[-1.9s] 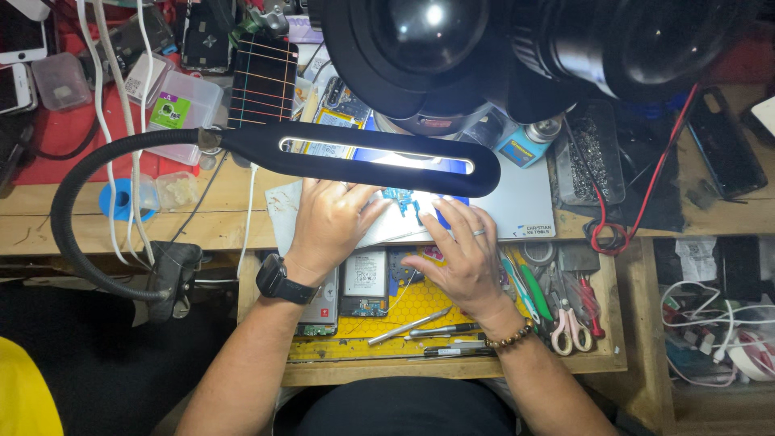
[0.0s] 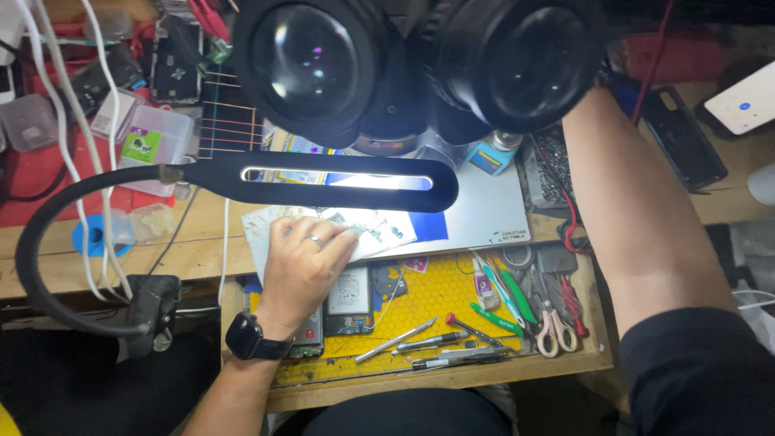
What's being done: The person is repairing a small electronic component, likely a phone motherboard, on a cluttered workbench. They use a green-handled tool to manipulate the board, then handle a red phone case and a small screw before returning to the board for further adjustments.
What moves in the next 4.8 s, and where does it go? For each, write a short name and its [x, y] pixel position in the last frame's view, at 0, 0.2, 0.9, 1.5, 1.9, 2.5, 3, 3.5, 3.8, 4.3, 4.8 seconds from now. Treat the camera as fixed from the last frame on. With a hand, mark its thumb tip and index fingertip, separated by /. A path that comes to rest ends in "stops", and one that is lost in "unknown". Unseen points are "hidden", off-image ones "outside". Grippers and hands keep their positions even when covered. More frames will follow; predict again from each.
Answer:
small phone motherboard: hidden [335, 222] [328, 219] [318, 220] [331, 226] [332, 237] [349, 240] [327, 234] [320, 235] [311, 237] [330, 251]
green-handled soldering iron: hidden hidden hidden hidden [662, 159] [458, 262] [457, 268] [461, 265] [415, 284] [398, 285] [424, 285]
left hand: [355, 244]/[354, 236] [353, 242]/[353, 236] [353, 242]/[351, 237] [354, 247]/[350, 233] [346, 251]/[340, 229] [332, 246]/[329, 230] [360, 247]/[352, 236] [343, 229]/[335, 228] [301, 236]/[305, 225] [311, 257]/[294, 227] [338, 266]/[314, 246]

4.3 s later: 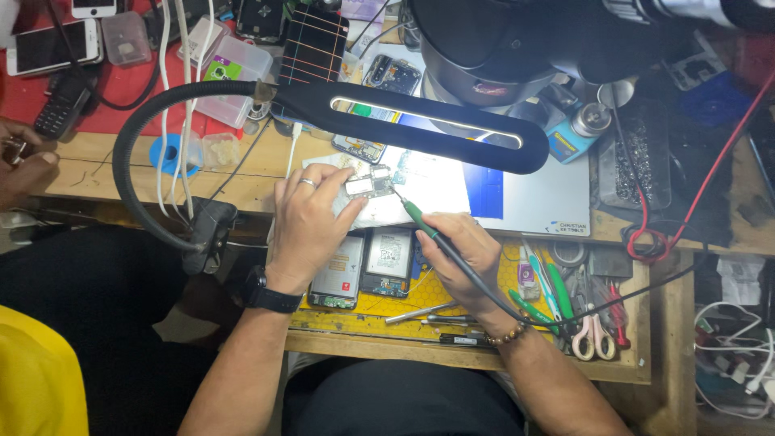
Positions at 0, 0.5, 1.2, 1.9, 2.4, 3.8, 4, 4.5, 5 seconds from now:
small phone motherboard: [369, 183] [386, 199] [405, 202] [404, 207] [404, 207] [400, 202] stops
green-handled soldering iron: [446, 246] [471, 252] [477, 256] [434, 221] [483, 254] [470, 255] stops
left hand: [362, 205]/[352, 171] [388, 218]/[369, 194] [403, 225]/[386, 197] [454, 341]/[465, 281] [398, 250]/[378, 214] [396, 228]/[379, 199] stops
right hand: [421, 233]/[426, 217] [444, 232]/[451, 221] [453, 239]/[463, 227] [416, 262]/[423, 219] [445, 246]/[452, 207] [448, 241]/[456, 231] [447, 242]/[453, 231] [450, 240]/[456, 228] [453, 241]/[460, 229]

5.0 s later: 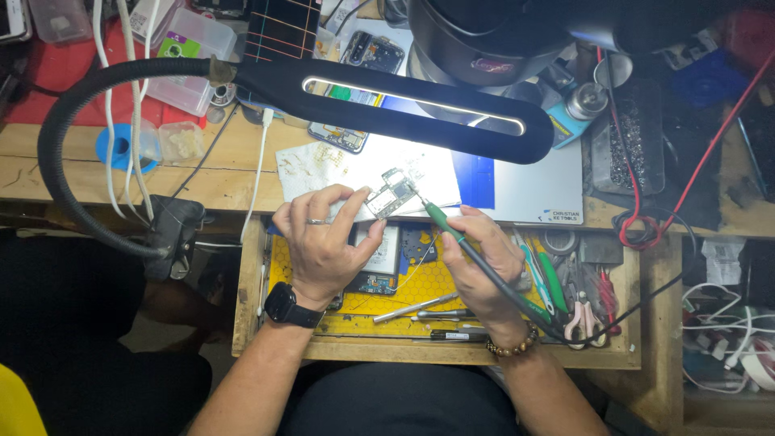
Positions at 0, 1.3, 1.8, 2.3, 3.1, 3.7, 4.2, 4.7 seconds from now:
small phone motherboard: [391, 194] [394, 194] [396, 194] [400, 195] [404, 193] [411, 190] stops
green-handled soldering iron: [467, 249] [472, 248] [581, 245] hidden hidden hidden hidden hidden
left hand: [382, 223]/[367, 192] [382, 223]/[370, 194] [385, 223]/[370, 193] [390, 226]/[373, 195] [393, 226]/[376, 195] [398, 220]/[382, 190] stops
right hand: [445, 235]/[453, 223] [448, 231]/[455, 217] [569, 216]/[575, 211] outside outside [749, 65]/[720, 48] outside outside

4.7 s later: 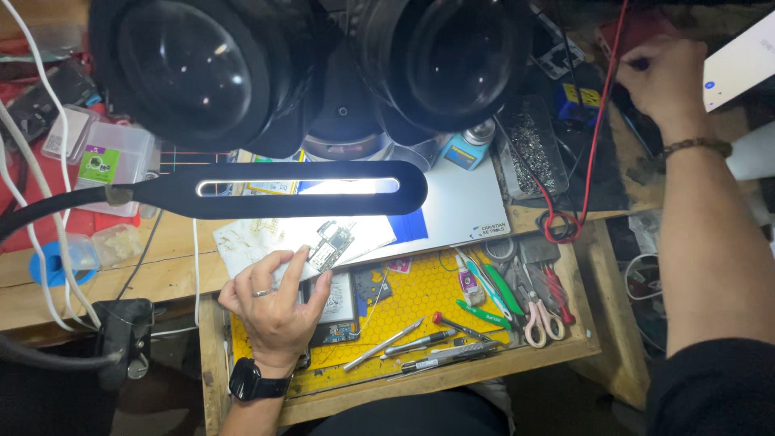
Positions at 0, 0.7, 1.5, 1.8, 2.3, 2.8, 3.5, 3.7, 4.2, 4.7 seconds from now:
small phone motherboard: [331, 245] [313, 254] [289, 270] stops
red phone case: [636, 39] [521, 250] [320, 306] [319, 306] [328, 315] [329, 320] [329, 328] [337, 324] stops
small blue round part with flex cable: hidden [520, 262] [314, 323] [312, 325] [314, 332] [317, 334] [331, 310] [375, 225] hidden hidden
tiny black side button: hidden hidden [332, 322] [332, 324] [333, 327] [333, 328] [332, 334] [330, 331] [335, 329] [370, 281]
left hand: [328, 277]/[304, 253] [316, 274]/[290, 252] [298, 323]/[312, 297] [295, 321]/[312, 297] [290, 320]/[311, 298] [293, 320]/[312, 300] stops
right hand: [630, 75]/[629, 66] [542, 321]/[543, 305] [330, 323]/[321, 310] [324, 325]/[320, 315] [322, 333]/[326, 324] [325, 335]/[327, 324] [349, 308]/[342, 304] [397, 232]/[397, 224] [326, 346]/[317, 335] [319, 346]/[320, 341]

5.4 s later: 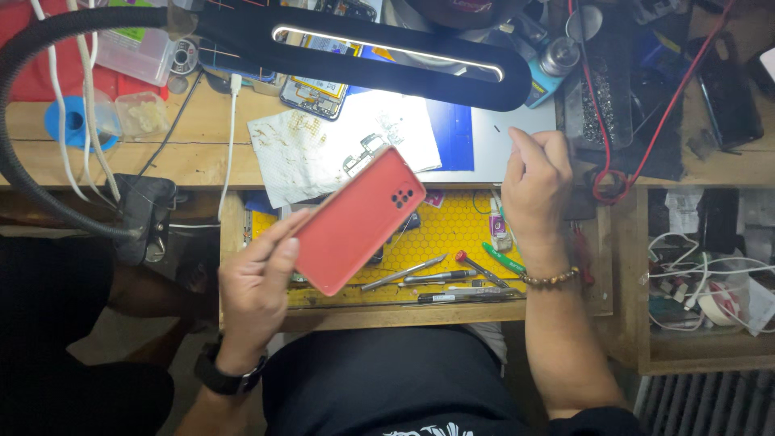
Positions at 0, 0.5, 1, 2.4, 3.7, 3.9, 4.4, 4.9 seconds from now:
red phone case: [356, 220] [252, 181] [192, 177] hidden hidden hidden hidden hidden
small blue round part with flex cable: hidden hidden [496, 109] [494, 123] [507, 175] [491, 212] hidden hidden
left hand: [290, 240]/[300, 212] [193, 240]/[203, 205] [192, 288]/[180, 254] [199, 269]/[243, 253] [264, 261]/[292, 252] [277, 260]/[299, 250] [301, 257]/[309, 262] [302, 259]/[308, 250]
right hand: [515, 145]/[510, 129] [502, 89]/[502, 84] [514, 143]/[511, 130] [496, 122]/[502, 117] [482, 191]/[486, 174] [445, 197]/[450, 183] [14, 251]/outside outside

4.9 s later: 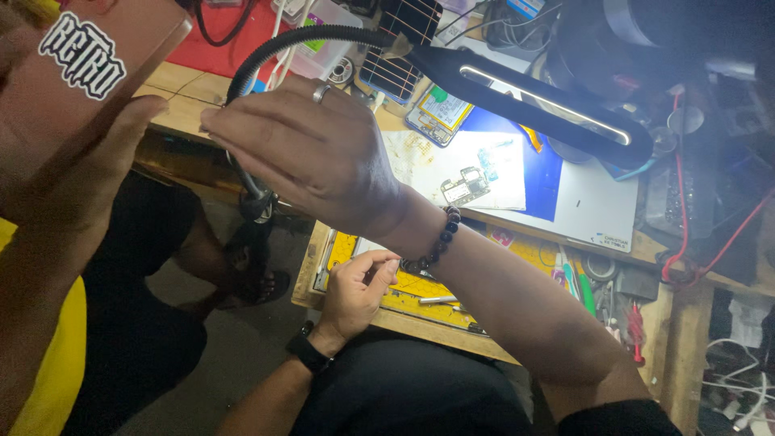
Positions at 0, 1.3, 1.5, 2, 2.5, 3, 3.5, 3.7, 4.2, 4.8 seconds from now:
small phone motherboard: [465, 187] [465, 187] [465, 187] [465, 187] [465, 187] [479, 193] [474, 187] [474, 192] [469, 188] [468, 188]
left hand: [393, 264]/[398, 258] [396, 269]/[399, 264] [396, 269]/[398, 264] [391, 275]/[394, 274] [386, 287]/[378, 269] [478, 215]/[485, 196] [488, 206]/[499, 179] [486, 205]/[495, 186] [473, 203]/[484, 187] [472, 206]/[482, 189]
right hand: [227, 152]/[209, 119] [237, 166]/[223, 141] [225, 168]/[215, 141] [239, 181]/[214, 167] [325, 259]/[311, 222] [571, 317]/[577, 307] [608, 310]/[612, 303] [604, 319]/[609, 311] [558, 337]/[566, 329] [499, 328]/[508, 328]

